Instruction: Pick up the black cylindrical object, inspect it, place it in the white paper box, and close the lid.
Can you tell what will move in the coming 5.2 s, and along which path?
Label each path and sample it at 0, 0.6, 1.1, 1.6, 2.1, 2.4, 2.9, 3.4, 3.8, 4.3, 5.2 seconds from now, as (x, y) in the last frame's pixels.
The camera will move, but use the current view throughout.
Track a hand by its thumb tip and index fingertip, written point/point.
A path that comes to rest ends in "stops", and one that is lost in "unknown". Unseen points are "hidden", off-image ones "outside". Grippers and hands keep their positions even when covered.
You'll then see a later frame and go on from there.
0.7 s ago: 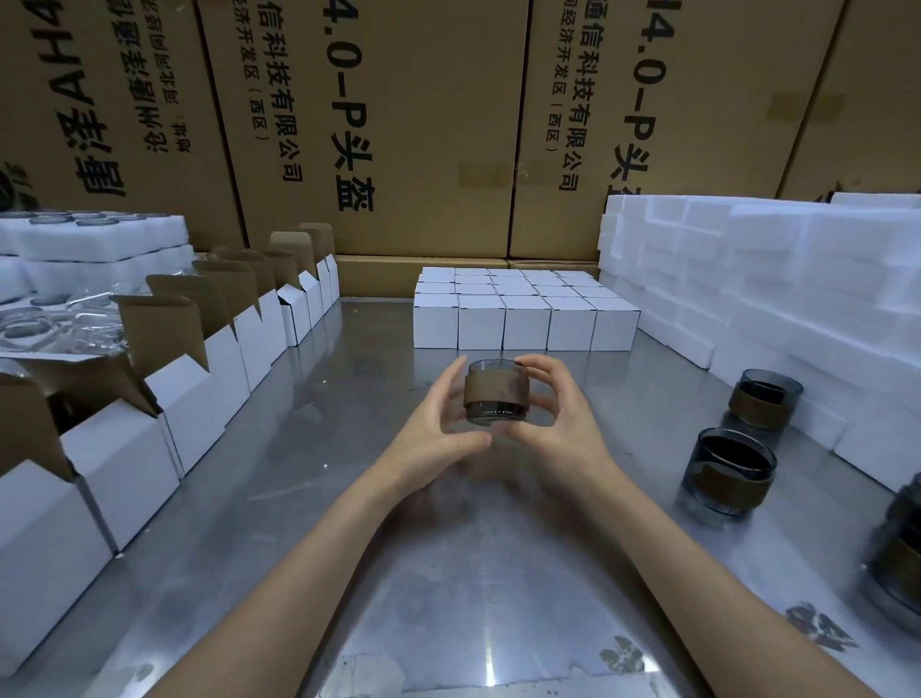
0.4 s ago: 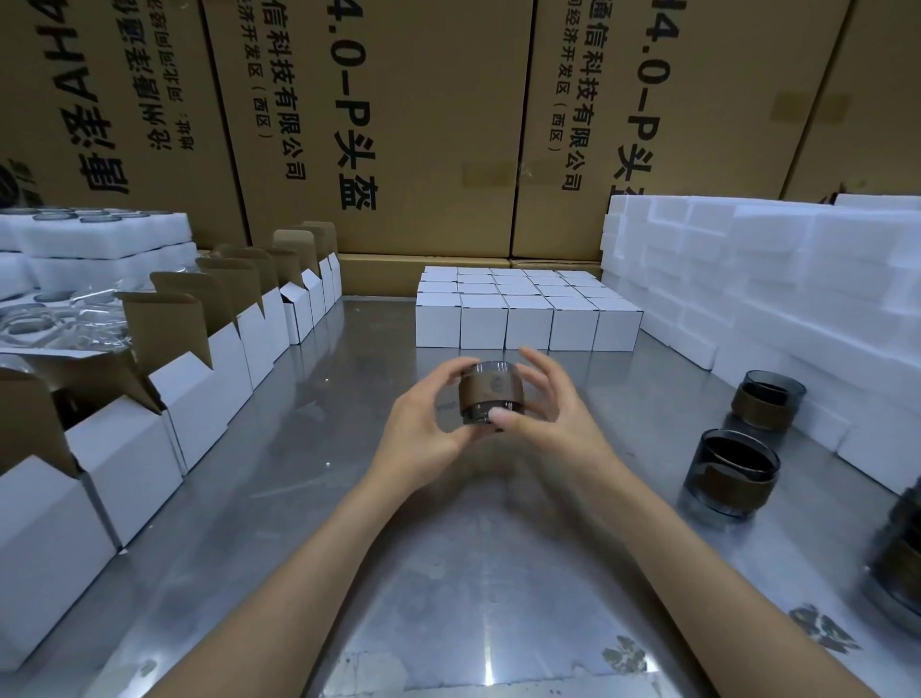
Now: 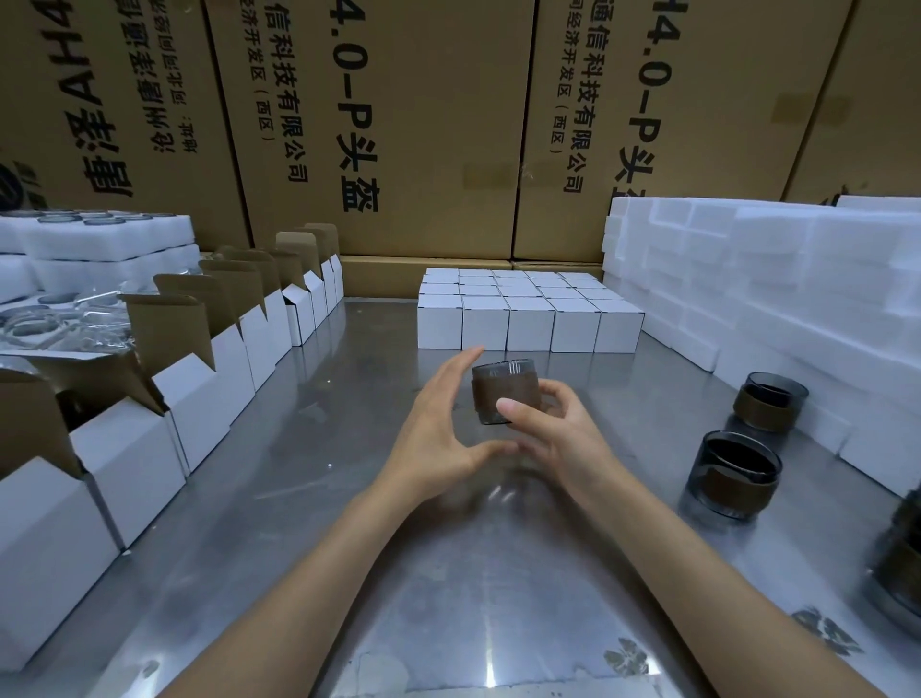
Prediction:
black glass cup with brown band: (505, 390) (511, 381) (504, 383) (516, 381) (502, 422) (495, 431) (496, 430) (495, 434) (495, 436) (493, 452) (509, 452)
white paper box: (222, 366) (222, 366) (222, 366) (222, 366) (222, 366) (222, 366) (238, 362) (412, 388) (432, 408) (444, 407) (446, 410)
left hand: (518, 439)/(483, 349) (522, 432)/(477, 341) (501, 419)/(478, 360) (512, 420)/(492, 350) (434, 421)/(450, 360) (317, 360)/(298, 331) (294, 360)/(288, 344) (451, 355)/(454, 348) (436, 302)/(428, 275) (400, 350)/(399, 331) (461, 404)/(419, 357)
right hand: (504, 403)/(514, 383) (504, 393)/(515, 376) (547, 367)/(486, 402) (488, 406)/(538, 371) (486, 443)/(516, 392) (476, 456)/(504, 396) (475, 455)/(502, 398) (480, 462)/(496, 401) (483, 420)/(504, 386) (479, 348)/(481, 398) (465, 420)/(500, 427)

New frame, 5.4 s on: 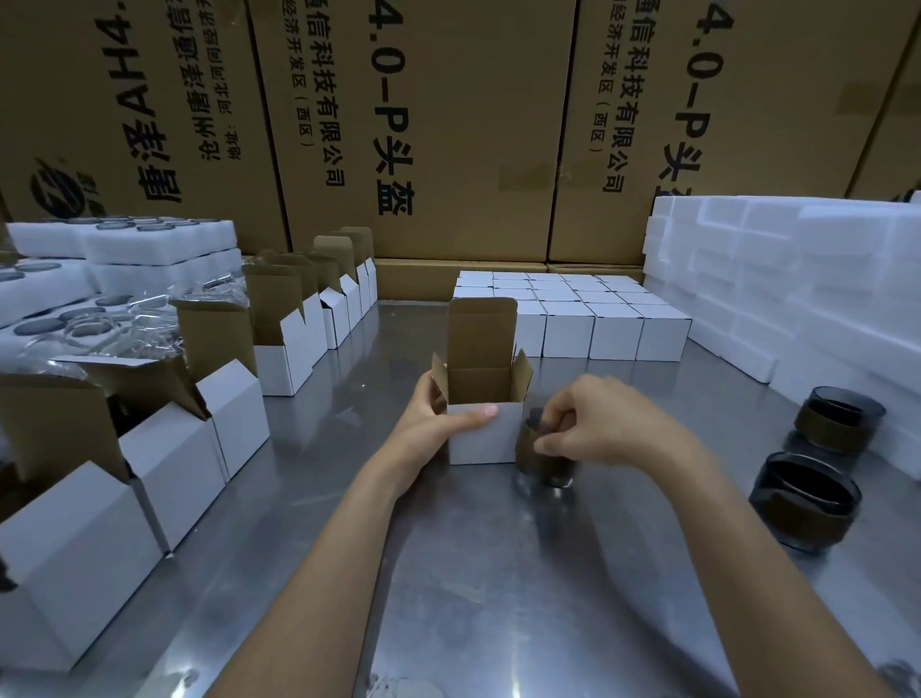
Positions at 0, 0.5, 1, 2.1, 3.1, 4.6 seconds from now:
black glass cup with brown band: (545, 448) (495, 368) (498, 395) hidden hidden hidden
white paper box: (484, 419) (494, 429) (501, 424) (503, 437) (502, 439) (478, 348)
left hand: (502, 416)/(469, 372) (507, 420)/(484, 375) (433, 351)/(462, 349) (498, 433)/(498, 379) (488, 408)/(495, 389) (476, 358)/(459, 331)
right hand: (531, 438)/(550, 437) (490, 386)/(496, 378) (575, 356)/(557, 347) (508, 426)/(507, 377) (516, 401)/(511, 388) (493, 349)/(503, 341)

